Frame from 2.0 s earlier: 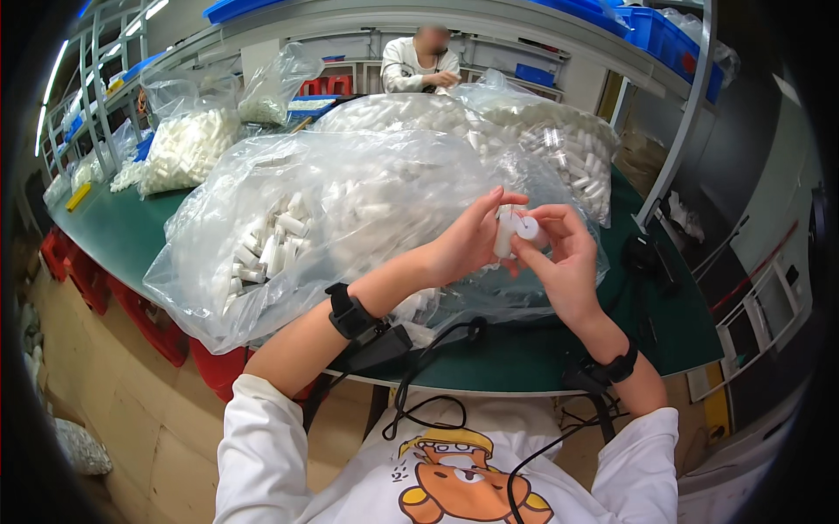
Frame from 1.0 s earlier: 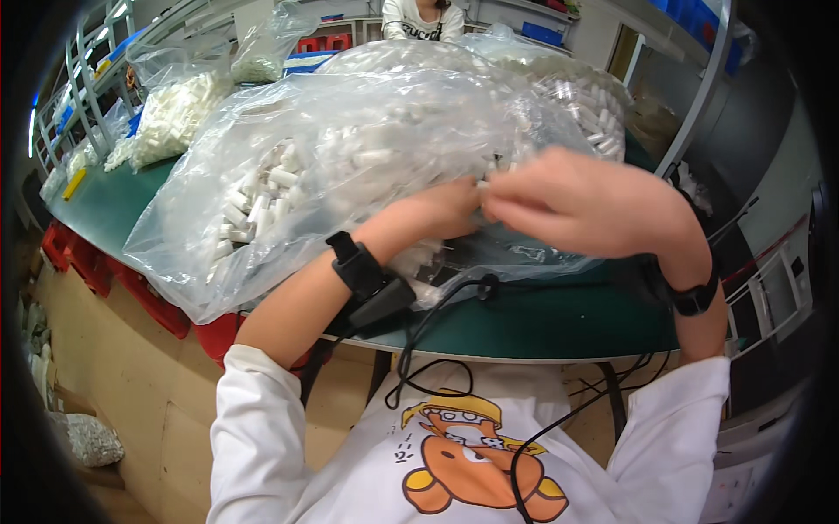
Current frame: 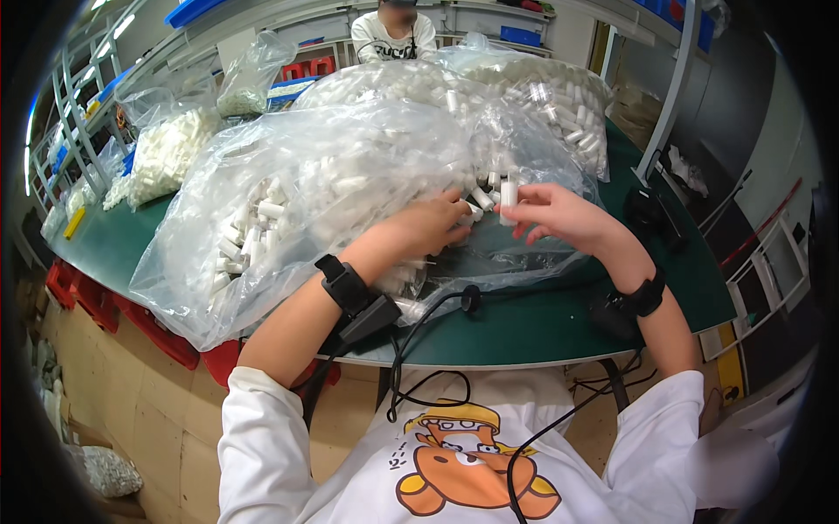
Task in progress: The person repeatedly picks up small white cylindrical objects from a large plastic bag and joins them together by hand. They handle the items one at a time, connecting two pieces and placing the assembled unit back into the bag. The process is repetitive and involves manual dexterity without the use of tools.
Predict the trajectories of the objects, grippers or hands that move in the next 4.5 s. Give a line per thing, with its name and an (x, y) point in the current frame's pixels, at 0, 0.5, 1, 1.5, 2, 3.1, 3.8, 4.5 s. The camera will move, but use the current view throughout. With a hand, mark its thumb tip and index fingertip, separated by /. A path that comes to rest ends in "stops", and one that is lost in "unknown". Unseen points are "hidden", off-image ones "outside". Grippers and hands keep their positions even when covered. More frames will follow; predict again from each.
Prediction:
small white plastic cylinder: (509, 203) (530, 186) (525, 198) (526, 204) (540, 208) (532, 206) (555, 220) (542, 203)
small white plastic cylinder: hidden hidden hidden hidden hidden (474, 216) (489, 198) (491, 202)
left hand: (459, 232)/(467, 212) (448, 231)/(466, 215) (454, 234)/(462, 219) (454, 236)/(468, 221) (453, 231)/(465, 214) (471, 226)/(476, 208) (504, 205)/(505, 205) (506, 191)/(496, 197)
right hand: (505, 210)/(504, 216) (551, 175)/(521, 166) (542, 200)/(510, 173) (543, 202)/(507, 170) (550, 189)/(508, 174) (542, 186)/(508, 188) (540, 201)/(520, 209) (546, 178)/(531, 191)

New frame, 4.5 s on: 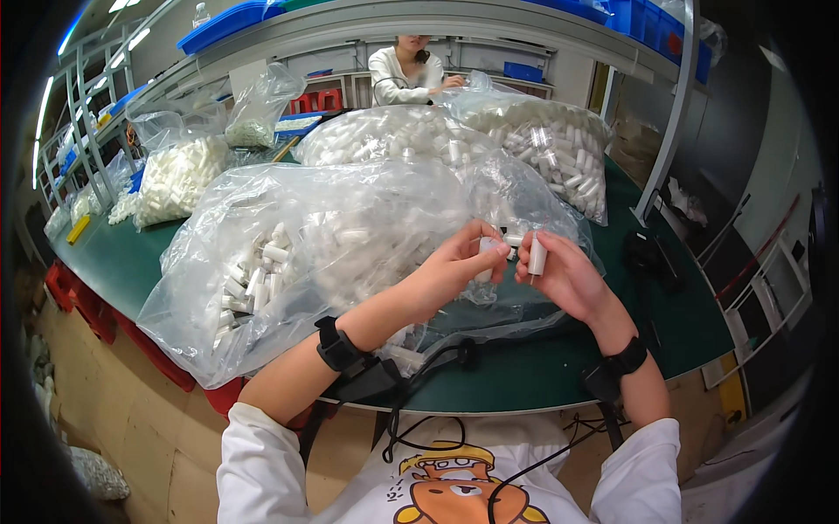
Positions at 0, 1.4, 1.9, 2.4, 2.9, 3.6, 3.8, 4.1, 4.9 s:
small white plastic cylinder: (537, 255) (536, 269) (551, 272) (545, 269) (540, 257) (552, 267) (539, 262) (533, 260) (531, 264)
left hand: (502, 246)/(493, 251) (498, 252)/(491, 253) (499, 255)/(486, 263) (500, 277)/(494, 272) (503, 254)/(493, 253) (496, 259)/(496, 256) (485, 226)/(500, 250) (481, 229)/(501, 251) (489, 238)/(502, 254)
right hand: (542, 231)/(527, 244) (537, 242)/(528, 264) (536, 252)/(538, 268) (531, 250)/(519, 261) (537, 235)/(529, 250) (538, 249)/(520, 265) (548, 227)/(513, 253) (550, 236)/(509, 250) (544, 253)/(509, 252)

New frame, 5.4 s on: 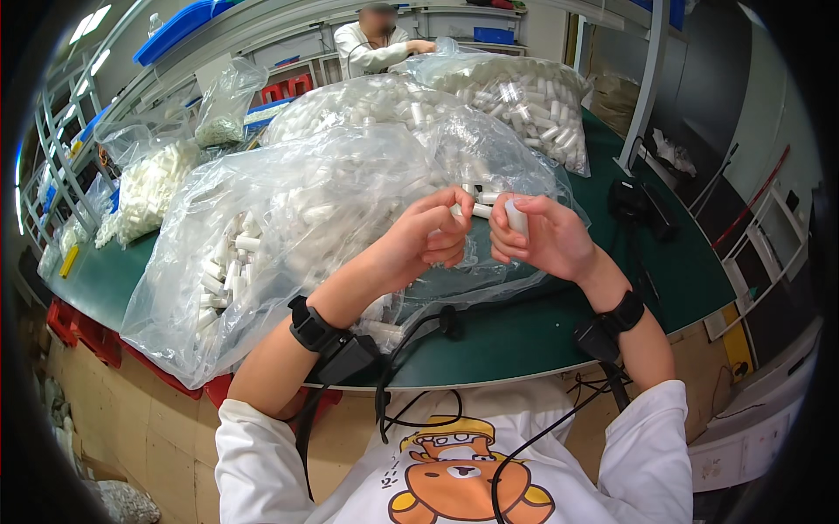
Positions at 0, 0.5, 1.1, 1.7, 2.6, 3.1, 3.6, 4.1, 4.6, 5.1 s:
small white plastic cylinder: (516, 219) (527, 225) (507, 224) (253, 250) hidden hidden hidden hidden hidden hidden
small white plastic cylinder: (456, 212) (460, 211) (466, 233) (242, 251) hidden hidden hidden hidden hidden hidden
small white plastic cylinder: hidden hidden hidden hidden (443, 217) (453, 229) (484, 207) (510, 216) (519, 215) (523, 232)
small white plastic cylinder: hidden hidden hidden hidden hidden hidden (439, 191) (430, 214) (428, 203) (427, 193)
left hand: (456, 226)/(464, 217) (468, 218)/(473, 212) (446, 183)/(481, 191) (422, 262)/(435, 240) (417, 244)/(410, 231) (450, 246)/(451, 221) (442, 197)/(449, 195) (449, 189)/(441, 216) (456, 217)/(433, 235) (448, 190)/(436, 211)
right hand: (518, 202)/(508, 225) (506, 207)/(497, 222) (471, 235)/(474, 210) (228, 237)/(245, 243) (447, 232)/(459, 218) (457, 235)/(475, 245) (496, 215)/(487, 207) (514, 210)/(509, 224) (497, 209)/(507, 242) (505, 209)/(505, 239)

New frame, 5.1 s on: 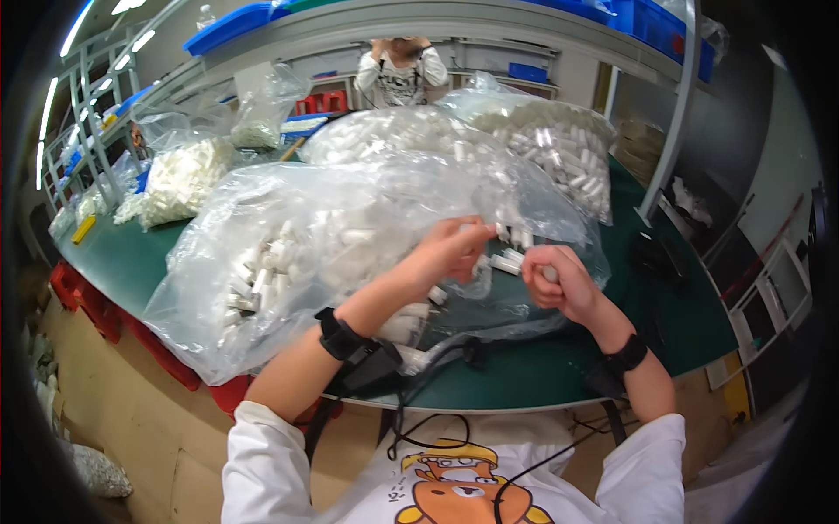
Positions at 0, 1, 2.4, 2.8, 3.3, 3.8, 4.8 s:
small white plastic cylinder: (549, 274) (520, 271) (524, 267) (516, 273) (512, 281) (399, 303) hidden
small white plastic cylinder: (467, 229) (485, 245) (503, 252) (505, 251) (497, 259) (388, 266) hidden
left hand: (486, 228)/(473, 246) (500, 245)/(498, 253) (507, 248)/(505, 230) (503, 234)/(502, 233) (498, 233)/(497, 240) (487, 278)/(497, 271) (441, 282)/(445, 266)
right hand: (535, 252)/(532, 279) (513, 265)/(509, 263) (536, 258)/(520, 238) (526, 269)/(513, 252) (524, 270)/(507, 252) (404, 322)/(391, 282) (507, 252)/(506, 254)

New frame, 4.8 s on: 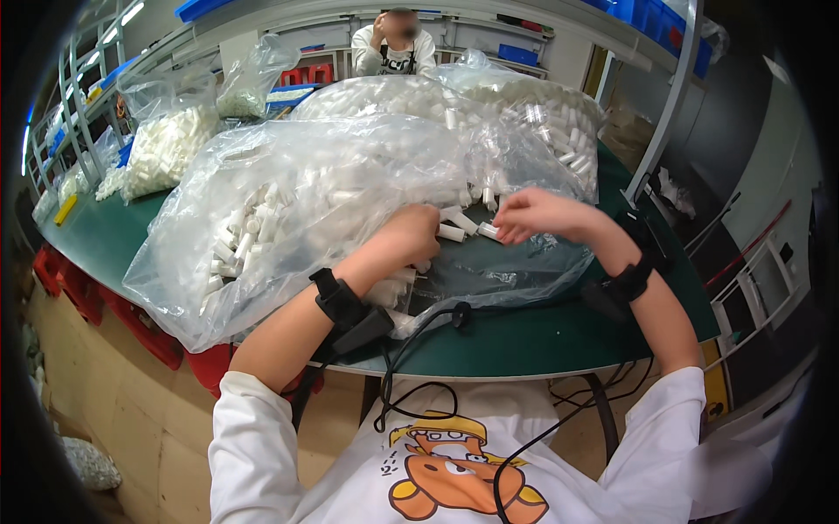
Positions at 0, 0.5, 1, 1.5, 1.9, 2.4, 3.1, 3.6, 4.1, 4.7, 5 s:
small white plastic cylinder: (490, 232) (501, 222) (523, 205) (546, 217) (546, 210) (528, 210) (548, 224) (532, 217) (547, 192) hidden hidden
small white plastic cylinder: (451, 233) (451, 244) (485, 212) (470, 221) (462, 207) (471, 209) (474, 213) (494, 210) (518, 195) hidden hidden
left hand: (427, 249)/(431, 234) (450, 253)/(452, 234) (486, 198)/(485, 199) (486, 203)/(484, 211) (481, 194)/(485, 200) (490, 201)/(492, 207) (485, 198)/(504, 209) (499, 208)/(513, 202) (501, 237)/(493, 218) (441, 280)/(449, 263) (444, 259)/(453, 239)
right hand: (495, 220)/(494, 223) (498, 231)/(506, 220) (527, 197)/(503, 195) (531, 197)/(551, 222) (539, 192)/(547, 214) (520, 211)/(511, 204) (539, 198)/(544, 221) (533, 206)/(515, 211) (522, 198)/(517, 188) (251, 191)/(260, 208) (414, 205)/(416, 221)

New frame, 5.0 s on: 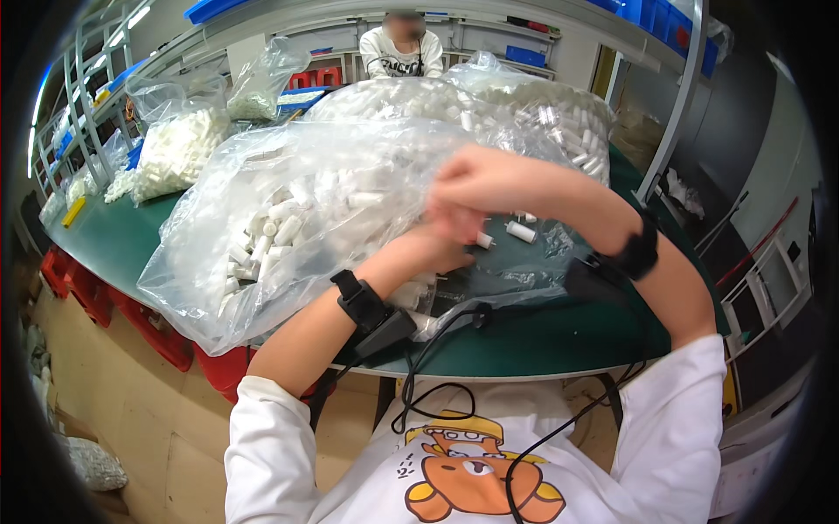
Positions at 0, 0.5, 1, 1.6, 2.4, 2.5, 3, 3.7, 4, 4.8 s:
small white plastic cylinder: (520, 232) (521, 237) (525, 248) (539, 244) (544, 242) (544, 243) (539, 242) (551, 237) (549, 245) (552, 244)
small white plastic cylinder: (481, 240) (480, 249) (492, 244) (509, 239) (487, 214) (486, 214) hidden hidden (490, 221) (417, 143)
large clear plastic bag of white cylinders: (367, 224) (367, 224) (367, 224) (367, 224) (367, 224) (367, 224) (367, 224) (367, 224) (367, 224) (378, 202)
left hand: (467, 260)/(476, 240) (483, 260)/(481, 240) (474, 260)/(476, 245) (513, 244)/(524, 225) (504, 221)/(508, 215) (505, 220)/(506, 214) (518, 224)/(507, 221) (519, 220)/(508, 247) (506, 229)/(519, 222) (424, 106)/(389, 85)
right hand: (444, 205)/(445, 221) (522, 251)/(531, 242) (528, 249)/(518, 256) (532, 220)/(529, 236) (534, 230)/(532, 244) (533, 230)/(530, 245) (537, 219)/(530, 231) (545, 204)/(552, 243) (535, 225)/(541, 249) (538, 229)/(526, 241)

